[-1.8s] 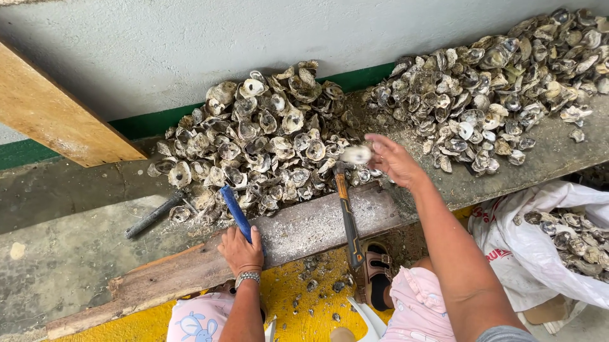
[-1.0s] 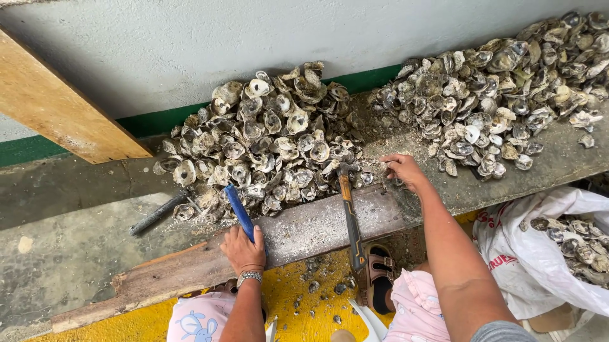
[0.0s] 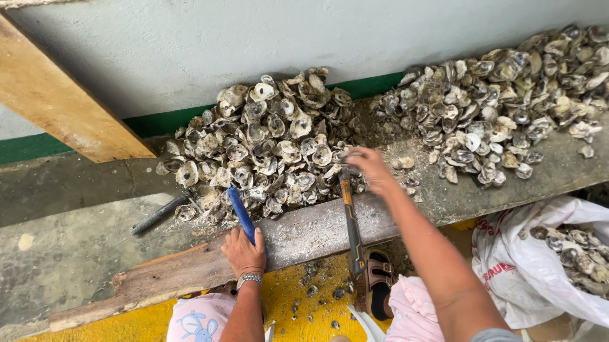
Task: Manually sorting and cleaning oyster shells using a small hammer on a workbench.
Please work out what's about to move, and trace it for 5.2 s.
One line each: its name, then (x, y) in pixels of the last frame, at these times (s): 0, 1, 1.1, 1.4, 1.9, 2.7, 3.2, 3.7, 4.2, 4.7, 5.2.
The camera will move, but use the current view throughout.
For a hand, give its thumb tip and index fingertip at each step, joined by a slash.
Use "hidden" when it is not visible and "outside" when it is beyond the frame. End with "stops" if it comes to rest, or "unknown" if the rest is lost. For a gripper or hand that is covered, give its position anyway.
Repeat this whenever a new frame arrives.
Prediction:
beige oyster shell fragment: hidden hidden hidden hidden hidden hidden hidden (390, 185) (390, 185) (396, 167) hidden
right hand: (345, 160)/(344, 156) (407, 164)/(410, 158) (409, 160)/(414, 155) (410, 162)/(413, 157) (400, 164)/(402, 154) (427, 217)/(425, 208) (360, 190)/(358, 159) (390, 167)/(385, 154) (398, 187)/(394, 167) (388, 175)/(392, 170) (387, 177)/(386, 160)

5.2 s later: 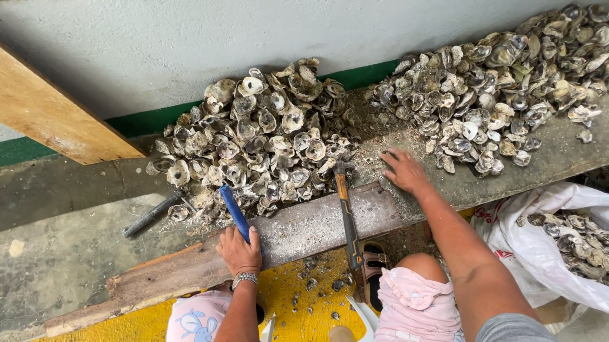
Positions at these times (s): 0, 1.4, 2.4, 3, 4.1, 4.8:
small white oyster shell: hidden (361, 134) (263, 203) stops
right hand: (383, 170)/(382, 153) (366, 135)/(357, 127) (357, 155)/(353, 131) (398, 146)/(398, 140) (388, 149)/(383, 149) (373, 153)/(378, 150)

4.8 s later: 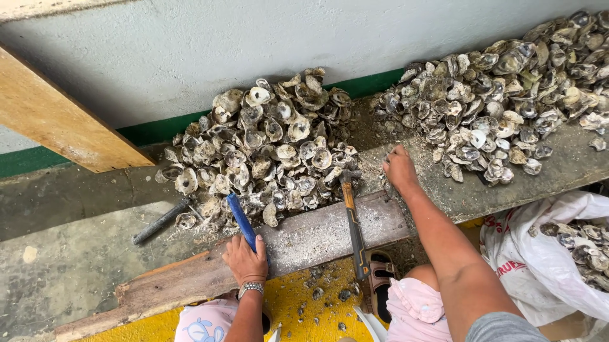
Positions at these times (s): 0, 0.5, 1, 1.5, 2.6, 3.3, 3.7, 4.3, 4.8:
blue-handled punch tool: (242, 220) (242, 222) (243, 223) (241, 215) (240, 217) (240, 218) (249, 216) (248, 274) (265, 256)
left hand: (259, 236)/(253, 241) (259, 236)/(256, 244) (261, 238)/(255, 243) (258, 232)/(252, 237) (260, 233)/(253, 239) (259, 231)/(250, 233) (259, 235)/(250, 238) (250, 292)/(259, 295) (266, 277)/(273, 275)
right hand: (381, 166)/(386, 163) (356, 160)/(355, 155) (376, 149)/(383, 133) (427, 241)/(424, 227) (445, 244)/(437, 229) (418, 203)/(393, 194) (472, 282)/(450, 268) (395, 262)/(389, 248) (273, 236)/(281, 208)

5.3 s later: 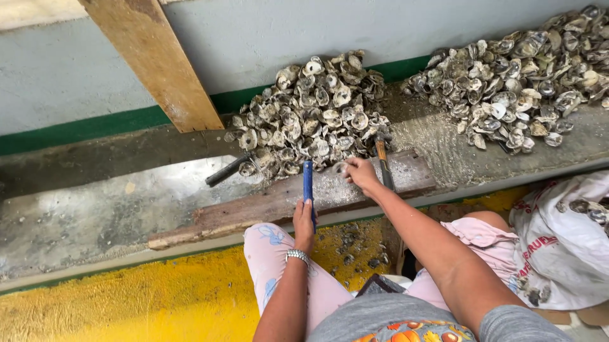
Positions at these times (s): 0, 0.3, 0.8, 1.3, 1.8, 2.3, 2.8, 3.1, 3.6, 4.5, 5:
blue-handled punch tool: (308, 185) (313, 187) (329, 194) stops
orange and black hammer: (384, 165) (384, 165) (392, 165) (401, 188) (371, 196) (375, 193) (374, 194) (371, 195) (373, 190) (364, 196) (360, 197)
small white oyster shell: (341, 169) (342, 196) stops
left hand: (308, 200)/(313, 204) (312, 202)/(316, 203) (324, 209)/(322, 208) (323, 208)/(318, 205) (325, 210)/(320, 206) (328, 210)/(322, 206) (322, 211)/(316, 207) (323, 210)/(318, 208) (323, 210)/(318, 206) (325, 213)/(320, 214) (326, 212)/(320, 213)
right hand: (345, 167)/(342, 161) (349, 182)/(350, 170) (391, 176)/(394, 181) (400, 210)/(398, 212) (379, 220)/(379, 213) (382, 220)/(382, 211) (382, 220)/(382, 210) (380, 222)/(380, 212) (382, 220)/(382, 204) (377, 223)/(380, 222) (374, 222)/(379, 221)

